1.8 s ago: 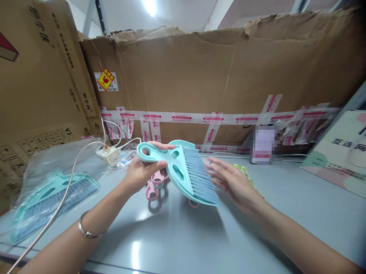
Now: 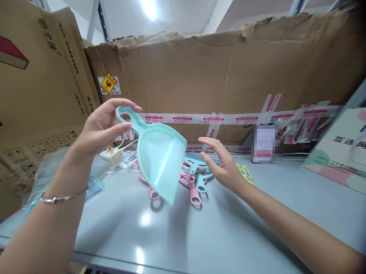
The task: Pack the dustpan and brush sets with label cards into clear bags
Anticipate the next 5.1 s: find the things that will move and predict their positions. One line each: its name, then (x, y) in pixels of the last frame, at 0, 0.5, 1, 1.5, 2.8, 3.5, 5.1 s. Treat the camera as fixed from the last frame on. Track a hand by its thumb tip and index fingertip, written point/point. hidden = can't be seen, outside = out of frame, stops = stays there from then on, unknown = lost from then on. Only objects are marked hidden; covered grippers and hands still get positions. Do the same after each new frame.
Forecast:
teal dustpan: (158, 156) (185, 168) (179, 188) (175, 179) (187, 182) (186, 183) (178, 165)
teal brush with blue bristles: (194, 162) (196, 161) (197, 160) (222, 141) (186, 179) (185, 180) (177, 162)
green and yellow label card: (246, 174) (246, 174) (246, 174) (246, 174) (246, 174) (246, 174) (248, 165)
left hand: (135, 123)/(135, 108) (175, 144)/(180, 127) (170, 168)/(175, 164) (164, 164)/(168, 156) (182, 165)/(184, 158) (179, 163)/(183, 160) (169, 156)/(169, 157)
right hand: (203, 155)/(197, 142) (205, 167)/(205, 171) (206, 168)/(201, 160) (235, 140)/(231, 140) (198, 157)/(194, 146) (187, 148)/(187, 147) (244, 161)/(257, 162)

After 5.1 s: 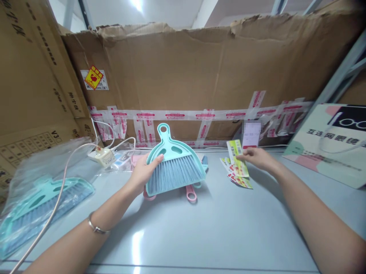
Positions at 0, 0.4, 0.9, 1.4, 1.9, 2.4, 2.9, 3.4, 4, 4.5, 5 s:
teal dustpan: (173, 163) (168, 156) (169, 155) (175, 156) (209, 151) (207, 154) (197, 164) (193, 169) (193, 168) (190, 171) (185, 168)
teal brush with blue bristles: (172, 160) (167, 154) (169, 152) (173, 152) (208, 148) (205, 150) (195, 162) (192, 166) (192, 164) (188, 167) (184, 165)
clear plastic bag: (51, 163) (51, 163) (51, 163) (51, 163) (59, 162) (104, 139) (142, 116) (158, 115) (169, 131) (171, 143) (175, 138)
green and yellow label card: (237, 158) (208, 156) (178, 165) (177, 156) (211, 151) (209, 153) (203, 164) (201, 168) (200, 167) (192, 166) (187, 164)
left hand: (164, 155)/(164, 155) (157, 151)/(157, 149) (162, 153)/(159, 150) (172, 160)/(167, 153) (121, 154)/(108, 151) (105, 124)/(106, 115) (108, 102)/(113, 104) (128, 111)/(132, 113) (142, 141)/(154, 143) (184, 184)/(169, 157) (177, 175)/(165, 155)
right hand: (234, 155)/(246, 156) (208, 160)/(207, 168) (183, 165)/(183, 172) (192, 161)/(195, 165) (209, 152)/(213, 145) (207, 154)/(211, 146) (204, 159)/(201, 151) (200, 163)/(195, 157) (200, 164)/(197, 158) (195, 168)/(195, 162) (210, 155)/(211, 152)

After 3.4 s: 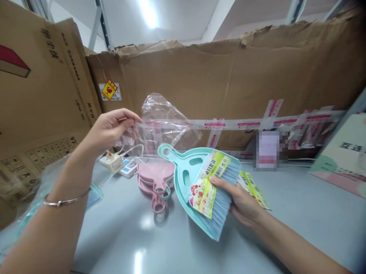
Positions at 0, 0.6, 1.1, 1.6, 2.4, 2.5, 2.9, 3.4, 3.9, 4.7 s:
teal dustpan: (201, 183) (201, 180) (197, 184) (193, 181) (189, 189) (189, 189) (196, 173) (198, 172) (190, 178) (182, 168)
teal brush with blue bristles: (200, 179) (200, 177) (196, 180) (191, 177) (188, 186) (188, 186) (196, 170) (198, 169) (190, 173) (182, 165)
clear plastic bag: (165, 128) (175, 143) (178, 157) (181, 153) (186, 163) (186, 162) (197, 155) (197, 155) (191, 159) (185, 167)
green and yellow label card: (209, 183) (208, 183) (201, 183) (195, 180) (188, 184) (188, 183) (197, 172) (198, 177) (187, 179) (183, 177)
left hand: (137, 123)/(141, 123) (150, 150)/(161, 152) (190, 199)/(176, 167) (184, 188)/(172, 165) (179, 183)/(170, 167) (177, 180)/(169, 167) (179, 192)/(181, 173) (184, 191)/(178, 174) (169, 172)/(169, 176) (172, 174)/(170, 168)
right hand: (209, 177)/(203, 169) (208, 177)/(206, 170) (203, 181)/(204, 174) (219, 168)/(222, 164) (204, 175)/(201, 174) (205, 174)/(203, 174) (214, 168)/(212, 167) (212, 172)/(209, 171) (202, 181)/(200, 179) (201, 183)/(197, 178)

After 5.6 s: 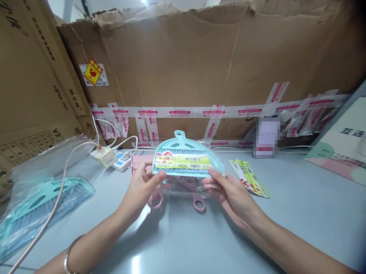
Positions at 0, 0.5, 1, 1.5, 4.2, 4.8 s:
teal dustpan: (184, 158) (184, 155) (179, 156) (180, 160) (348, 197) (348, 197)
teal brush with blue bristles: (182, 155) (182, 150) (179, 154) (179, 157) (343, 193) (343, 193)
clear plastic bag: (184, 175) (186, 174) (198, 178) (196, 181) outside outside
green and yellow label card: (183, 161) (183, 162) (171, 171) (173, 175) (361, 211) (361, 211)
pink dustpan: (142, 161) (142, 161) hidden hidden (147, 164) (125, 163)
left hand: (168, 172)/(160, 160) (170, 182)/(165, 166) (159, 166)/(154, 166) (155, 163)/(151, 166) (160, 188)/(150, 190) (54, 133)/(63, 152)
right hand: (206, 168)/(207, 174) (208, 168)/(207, 173) (206, 219)/(212, 146) (194, 213)/(194, 165) (312, 135)/(324, 125) (229, 167)/(224, 161)

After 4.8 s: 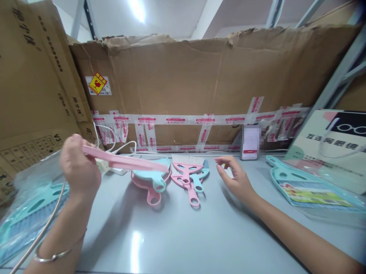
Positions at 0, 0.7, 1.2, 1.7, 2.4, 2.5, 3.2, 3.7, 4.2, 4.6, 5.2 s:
pink dustpan: (130, 163) (176, 172) (172, 163) (165, 158) (177, 181) (171, 177) (188, 188) (191, 189) (190, 187) (187, 186) (185, 180)
pink brush with white bristles: (187, 167) hidden hidden (190, 175) (223, 170) (201, 181) (192, 182) (195, 184) (192, 181) (187, 179) (187, 174)
left hand: (75, 135)/(80, 152) (159, 114)/(170, 129) (161, 155)/(160, 154) (152, 150)/(151, 147) (170, 169)/(172, 158) (173, 172)/(176, 160) (182, 173)/(182, 164) (181, 171)/(182, 164) (183, 173)/(181, 164) (180, 171)/(179, 164) (177, 167)/(176, 159)
right hand: (219, 166)/(215, 161) (195, 171)/(196, 175) (210, 158)/(205, 157) (198, 171)/(194, 174) (227, 144)/(225, 155) (208, 158)/(208, 168) (200, 166)/(194, 164) (198, 161)/(195, 165) (192, 157)/(193, 165) (180, 155)/(184, 161) (175, 138)/(179, 145)

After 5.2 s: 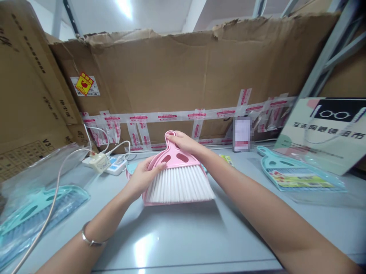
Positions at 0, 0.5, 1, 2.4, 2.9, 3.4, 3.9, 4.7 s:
pink dustpan: (177, 175) (175, 175) (169, 172) (169, 167) (168, 166) (163, 165) (166, 164) (172, 160)
pink brush with white bristles: (177, 169) (175, 171) (168, 167) (168, 163) (167, 162) (162, 160) (165, 160) (171, 157)
green and yellow label card: (226, 160) (226, 160) (226, 160) (232, 168) (235, 164) (185, 174) (167, 166) (171, 163)
left hand: (168, 163)/(167, 155) (168, 165)/(168, 156) (162, 161)/(160, 155) (162, 163)/(158, 153) (162, 162)/(157, 153) (161, 160)/(158, 153) (150, 151)/(156, 152) (165, 161)/(158, 151)
right hand: (164, 135)/(169, 141) (164, 134)/(169, 142) (181, 165)/(176, 163) (225, 160)/(229, 159) (241, 146)/(240, 141) (181, 153)/(183, 157) (175, 154)/(179, 156) (176, 165)/(178, 161)

